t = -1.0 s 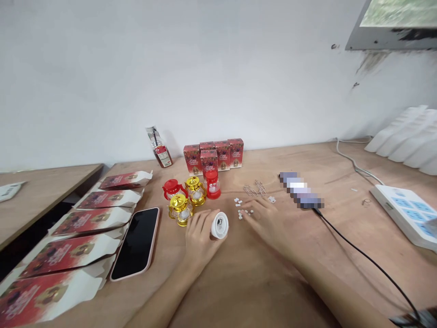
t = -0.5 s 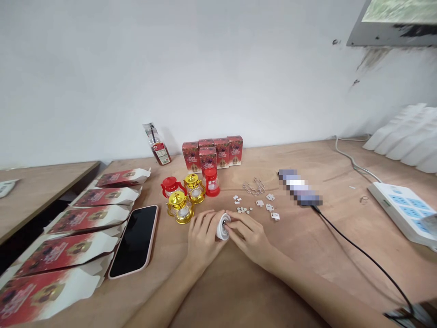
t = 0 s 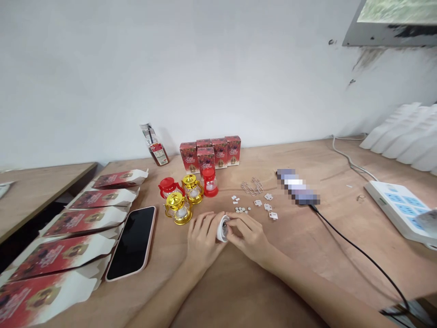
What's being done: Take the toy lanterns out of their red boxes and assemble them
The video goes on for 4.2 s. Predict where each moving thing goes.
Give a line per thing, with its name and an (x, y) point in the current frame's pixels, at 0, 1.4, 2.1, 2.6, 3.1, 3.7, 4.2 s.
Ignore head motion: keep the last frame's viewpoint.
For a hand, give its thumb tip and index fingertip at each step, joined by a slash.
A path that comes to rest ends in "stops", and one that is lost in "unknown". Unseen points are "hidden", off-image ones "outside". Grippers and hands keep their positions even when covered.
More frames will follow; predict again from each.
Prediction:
white toy lantern: (221, 228) (196, 201) (205, 200) stops
red lantern box: (206, 159) (206, 159) (206, 159) (205, 160) (230, 173) (228, 220) (231, 216)
left hand: (225, 227)/(224, 215) (217, 208)/(220, 206) (230, 210)/(245, 203) (208, 163)/(212, 150) (217, 174)/(205, 155) (203, 227)/(205, 211) (204, 231)/(202, 215)
right hand: (230, 226)/(225, 227) (251, 202)/(245, 202) (261, 190)/(245, 189) (256, 197)/(247, 195) (262, 200)/(253, 187) (247, 214)/(246, 198) (252, 211)/(250, 197)

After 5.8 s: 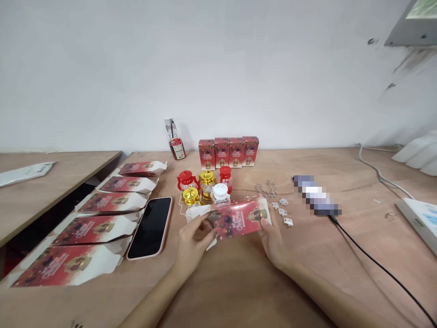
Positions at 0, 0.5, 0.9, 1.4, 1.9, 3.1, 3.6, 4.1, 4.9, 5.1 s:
red lantern box: (239, 219) (265, 193) (283, 174) (278, 184) (272, 189) (253, 222) (98, 160) (135, 168) stops
black toy lantern: hidden (205, 215) (241, 228) (260, 232) (249, 235) (249, 235) (249, 235) (249, 235) (244, 230) (240, 225)
left hand: (217, 230)/(217, 227) (192, 213)/(189, 211) (235, 217)/(232, 209) (246, 219)/(245, 205) (272, 217)/(263, 217) (267, 253)/(268, 246) (96, 162)/(97, 174) (127, 156)/(125, 161) (230, 233)/(223, 223) (227, 233)/(218, 217)

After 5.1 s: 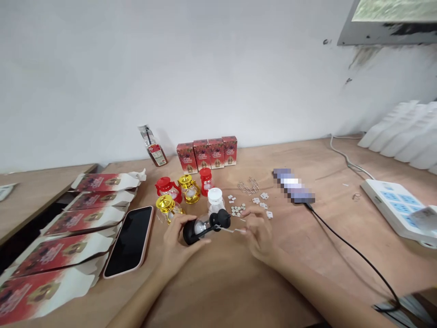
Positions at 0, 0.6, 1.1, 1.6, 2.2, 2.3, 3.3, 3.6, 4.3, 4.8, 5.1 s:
black toy lantern: (206, 227) (221, 241) (200, 241) (194, 242) (204, 241) (206, 240) (204, 237) (207, 240) (206, 237) (208, 239) (207, 242)
thin wire lantern handle: (233, 225) (241, 218) (263, 184) hidden hidden hidden hidden hidden hidden hidden hidden
small white battery cover: hidden hidden (192, 236) (209, 236) (216, 239) (217, 239) (216, 232) (218, 237) hidden hidden hidden
left hand: (208, 235)/(198, 221) (218, 247)/(212, 231) (209, 242)/(192, 223) (207, 239)/(206, 222) (212, 242)/(214, 226) (212, 241)/(215, 226) (208, 241)/(212, 220) (210, 243)/(215, 223) (210, 241)/(209, 222) (213, 244)/(212, 225) (214, 245)/(214, 228)
right hand: (245, 226)/(242, 230) (243, 208)/(243, 221) (266, 179)/(262, 188) (238, 201)/(237, 201) (220, 243)/(218, 246) (221, 241)/(218, 245) (223, 227)/(219, 229) (221, 231)/(219, 233) (244, 202)/(245, 207) (224, 228)/(224, 229) (218, 241)/(219, 242)

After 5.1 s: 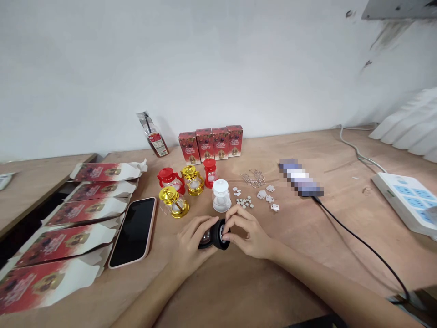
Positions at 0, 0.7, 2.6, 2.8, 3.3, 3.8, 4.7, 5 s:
black toy lantern: (214, 236) (213, 235) (193, 221) (191, 216) (189, 194) (191, 198) stops
red lantern box: (235, 140) (235, 140) (235, 140) (235, 140) (235, 140) (235, 140) (235, 142) (253, 137)
left hand: (219, 238)/(219, 220) (218, 237)/(218, 220) (196, 225)/(220, 216) (196, 222)/(214, 213) (203, 200)/(206, 193) (239, 238)/(244, 226) (229, 221)/(231, 223) (221, 232)/(222, 222)
right hand: (224, 235)/(225, 235) (225, 235)/(224, 235) (254, 183)/(254, 194) (254, 183)/(250, 192) (255, 184)/(248, 188) (249, 190)/(247, 190) (239, 144)/(239, 133) (255, 134)/(263, 123)

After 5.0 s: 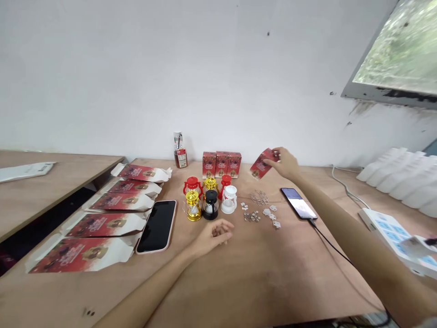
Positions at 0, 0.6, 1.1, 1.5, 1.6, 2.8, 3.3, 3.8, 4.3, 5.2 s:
red lantern box: (264, 163) (241, 217) (236, 216) (236, 217) (237, 218) hidden (282, 197) (284, 196) (289, 193) (294, 191)
left hand: (235, 234)/(235, 228) (237, 224)/(229, 214) (230, 220)/(229, 216) (235, 230)/(222, 217) (237, 232)/(223, 217) unknown
right hand: (266, 161)/(272, 154) (261, 207)/(256, 210) (266, 209)/(259, 207) (259, 212)/(256, 213) (256, 216)/(253, 213) (256, 220)/(256, 220) (282, 204)/(270, 194) (286, 197)/(275, 193) (296, 197)/(275, 191) (308, 196)/(287, 188)

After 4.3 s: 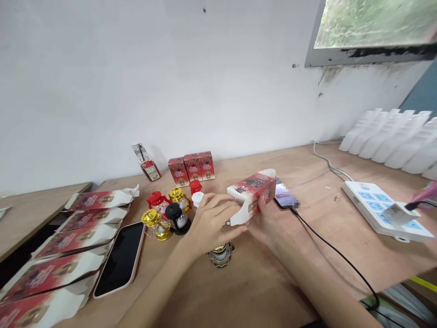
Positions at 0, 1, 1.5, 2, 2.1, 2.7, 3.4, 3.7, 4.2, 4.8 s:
red lantern box: (253, 192) (259, 188) (266, 232) (80, 244) (34, 240) (68, 227) stops
bronze toy lantern: (221, 253) (221, 253) (221, 253) (221, 253) (221, 253) (216, 250) (208, 229) (209, 231) (212, 236) (194, 249)
thin wire lantern handle: hidden hidden hidden hidden hidden hidden hidden (224, 227) (233, 222) hidden
left hand: (246, 225)/(242, 214) (225, 218)/(236, 202) (234, 254)/(261, 261) (67, 291)/(83, 275) (42, 267)/(57, 254) (105, 260)/(110, 244) (214, 239)/(213, 231) (212, 242)/(207, 230) (205, 241)/(202, 239) (204, 252)/(193, 237)
right hand: (260, 195)/(241, 191) (271, 192)/(252, 185) unknown

